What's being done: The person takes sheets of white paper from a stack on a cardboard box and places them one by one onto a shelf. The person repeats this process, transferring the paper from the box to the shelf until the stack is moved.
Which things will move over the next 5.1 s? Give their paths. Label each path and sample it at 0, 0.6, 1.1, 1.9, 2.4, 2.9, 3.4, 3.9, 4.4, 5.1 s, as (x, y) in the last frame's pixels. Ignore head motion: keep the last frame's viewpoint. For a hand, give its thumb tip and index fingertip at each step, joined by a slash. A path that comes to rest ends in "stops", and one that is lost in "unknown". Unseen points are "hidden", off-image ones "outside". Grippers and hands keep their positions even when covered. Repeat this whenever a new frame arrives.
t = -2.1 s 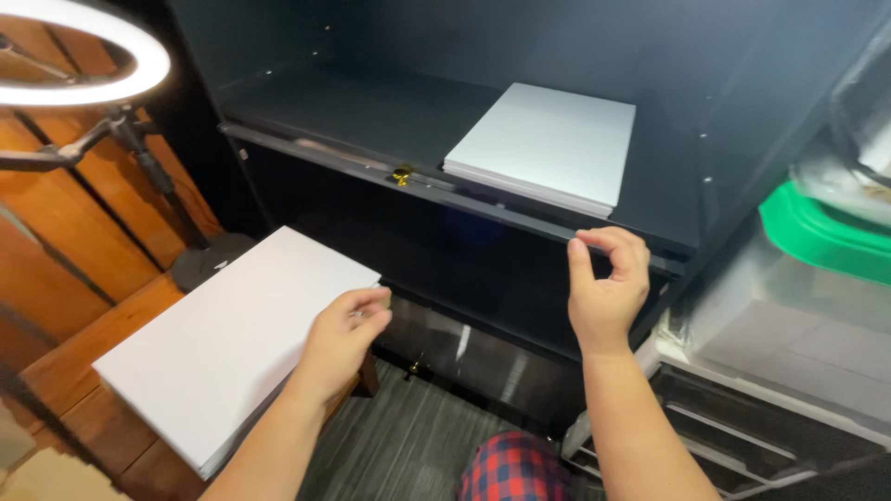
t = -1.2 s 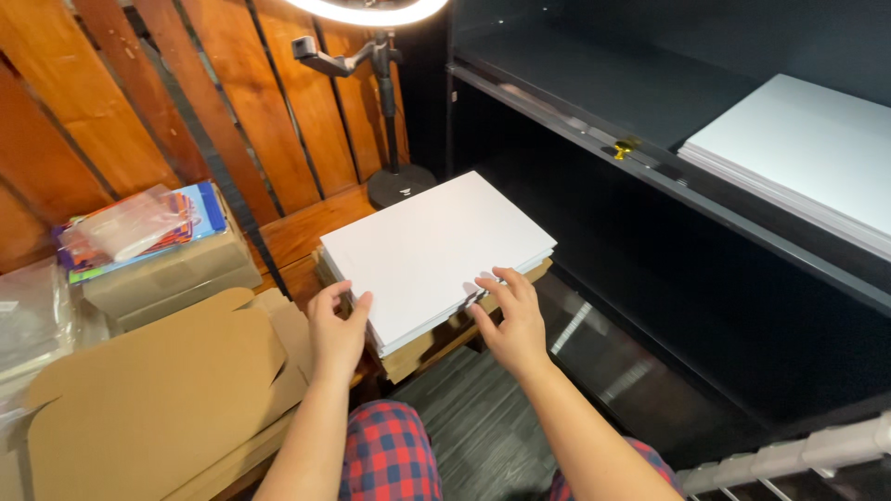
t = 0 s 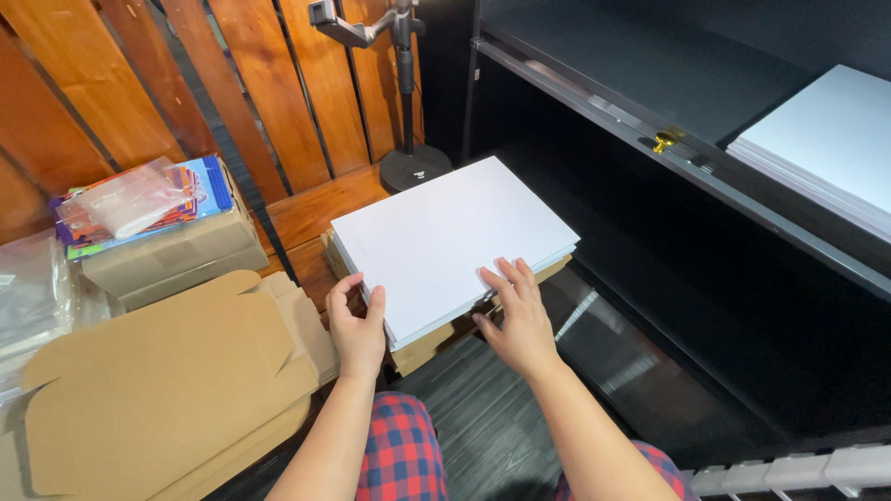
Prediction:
white paper sheet: (452, 242) (452, 242) (452, 242) (454, 240) (458, 240) (465, 243) (466, 242) (461, 244) (462, 244) (521, 154)
left hand: (380, 287)/(361, 277) (381, 287)/(361, 279) (382, 286)/(361, 277) (354, 239)/(330, 219) (356, 251)/(336, 230) (365, 270)/(342, 258) (380, 286)/(367, 288) (375, 317)/(368, 300) (376, 317)/(371, 293) (423, 251)/(401, 210)
right hand: (475, 320)/(481, 273) (477, 321)/(482, 273) (476, 320)/(483, 273) (462, 333)/(486, 300) (469, 329)/(485, 303) (474, 325)/(508, 292) (510, 311)/(530, 273) (536, 312)/(533, 289) (535, 324)/(531, 298) (609, 257)/(609, 218)

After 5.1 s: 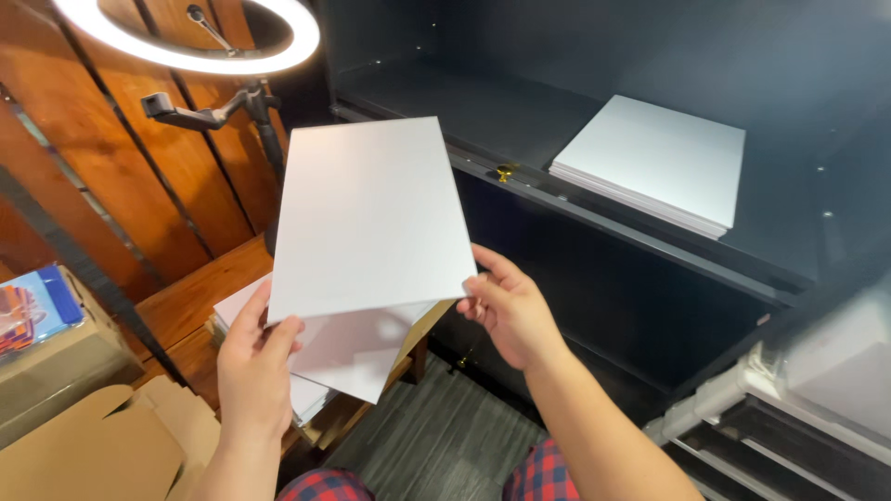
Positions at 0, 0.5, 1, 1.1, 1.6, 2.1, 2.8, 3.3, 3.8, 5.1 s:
white paper sheet: (369, 210) (536, 140) (622, 164) (626, 168) (637, 175) (642, 162) (652, 151) (652, 149) (652, 149) (646, 160)
left hand: (295, 319)/(267, 283) (444, 203)/(429, 174) (527, 190)/(517, 166) (534, 190)/(522, 166) (544, 193)/(521, 176) (566, 212)/(539, 180) (581, 212)/(552, 165) (584, 211)/(553, 164) (585, 212)/(554, 163) (278, 343)/(253, 326)
right hand: (467, 283)/(463, 249) (616, 230)/(625, 202) (692, 240)/(712, 215) (695, 242)/(716, 218) (700, 252)/(734, 228) (722, 241)/(730, 235) (723, 224)/(728, 220) (725, 222)/(726, 219) (724, 221)/(726, 219) (527, 312)/(529, 303)

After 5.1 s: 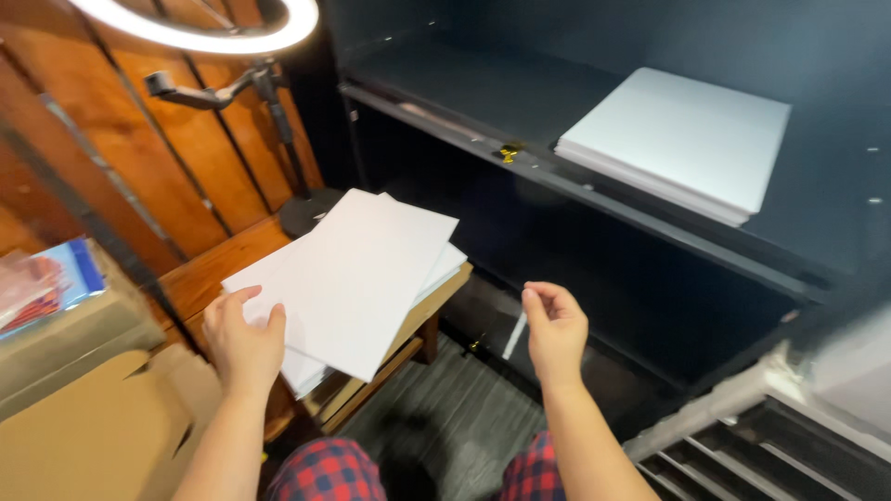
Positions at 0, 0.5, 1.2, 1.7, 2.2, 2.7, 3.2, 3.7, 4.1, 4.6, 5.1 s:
white paper sheet: (355, 278) (329, 281) (313, 277) (299, 274) (300, 274) (299, 271) (298, 272) (301, 272) (298, 256) (360, 153) (583, 97)
left hand: (281, 311)/(257, 294) (251, 322)/(218, 311) (249, 322)/(233, 313) (258, 343)/(236, 333) (268, 348)/(248, 321) (268, 348)/(245, 325) (267, 346)/(242, 328) (267, 345)/(243, 328) (263, 332)/(237, 310) (301, 242)/(273, 213) (479, 158)/(451, 138)
right hand: (527, 291)/(528, 281) (394, 341)/(414, 320) (362, 359)/(404, 319) (401, 332)/(416, 306) (413, 326)/(414, 305) (412, 326)/(413, 304) (410, 328)/(413, 302) (408, 330)/(414, 308) (410, 314)/(417, 290) (467, 235)/(476, 206) (654, 195)/(667, 171)

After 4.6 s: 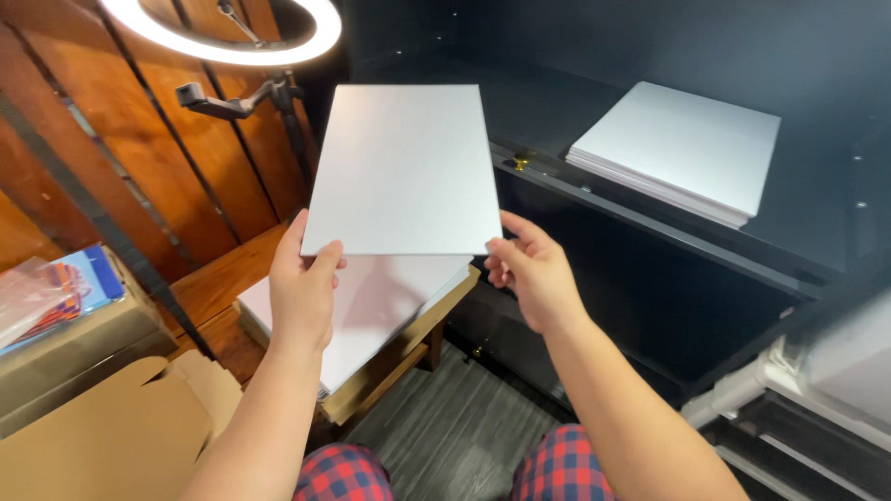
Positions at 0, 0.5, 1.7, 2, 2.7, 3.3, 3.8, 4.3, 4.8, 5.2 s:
white paper sheet: (405, 164) (587, 114) (659, 162) (655, 160) (669, 143) (673, 138) (673, 139) stops
left hand: (333, 249)/(303, 221) (501, 169)/(472, 150) (565, 165)/(546, 158) (561, 173)/(555, 161) (574, 159)/(566, 148) (582, 155)/(574, 147) (584, 155)/(578, 150) (584, 157)/(577, 152) (486, 275)/(480, 268) (321, 333)/(317, 322)
right hand: (490, 242)/(497, 214) (667, 203)/(677, 181) (740, 236)/(777, 228) (740, 242)/(757, 228) (750, 222)/(759, 213) (751, 214)/(756, 204) (753, 214)/(758, 204) (753, 217)/(759, 208) (736, 256)/(737, 253) (554, 287)/(553, 286)

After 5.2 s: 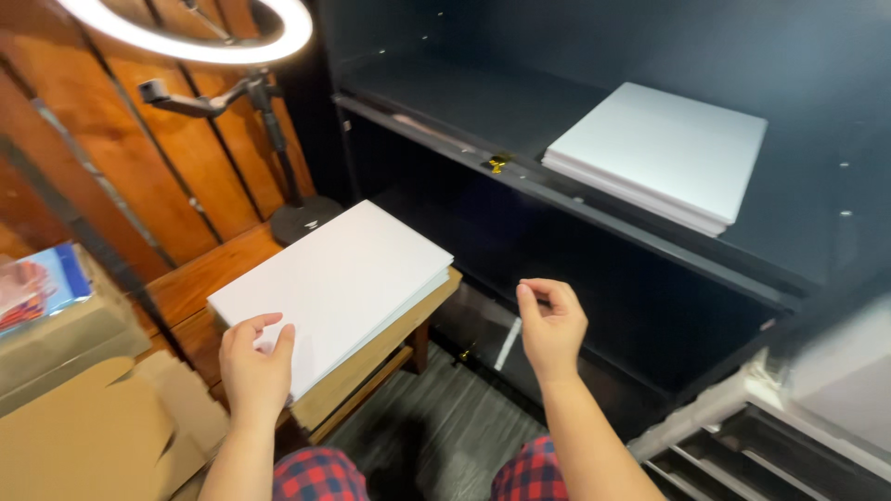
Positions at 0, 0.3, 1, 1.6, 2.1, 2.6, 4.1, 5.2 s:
left hand: (285, 330)/(283, 318) (275, 347)/(249, 329) (272, 344)/(254, 326) (269, 344)/(252, 327) (263, 335)/(237, 319) (242, 307)/(202, 291) (250, 358)/(228, 352) (255, 363)/(246, 345)
right hand: (524, 287)/(523, 286) (416, 321)/(417, 310) (347, 345)/(349, 317) (346, 348)/(348, 318) (347, 346)/(349, 318) (355, 361)/(372, 324) (380, 356)/(406, 320) (413, 338)/(418, 316)

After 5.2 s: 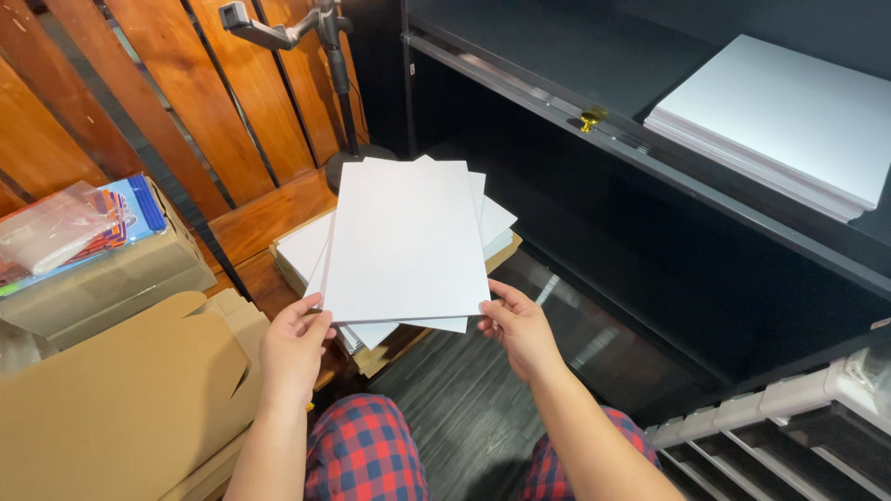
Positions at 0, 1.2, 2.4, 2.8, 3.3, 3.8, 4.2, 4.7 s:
white paper sheet: (406, 237) (618, 85) (776, 132) (778, 134) (803, 112) (804, 103) stops
left hand: (328, 315)/(317, 297) (494, 155)/(482, 127) (653, 146)/(632, 124) (632, 145)/(625, 129) (656, 126)/(649, 113) (666, 115)/(656, 105) (680, 115)/(669, 106) (675, 115)/(667, 107)
right hand: (482, 304)/(485, 282) (710, 193)/(717, 159) (862, 245)/(864, 224) (850, 254)/(882, 239) (871, 222)/(889, 211) (872, 204)/(880, 192) (876, 199)/(883, 188) (879, 201)/(887, 192)

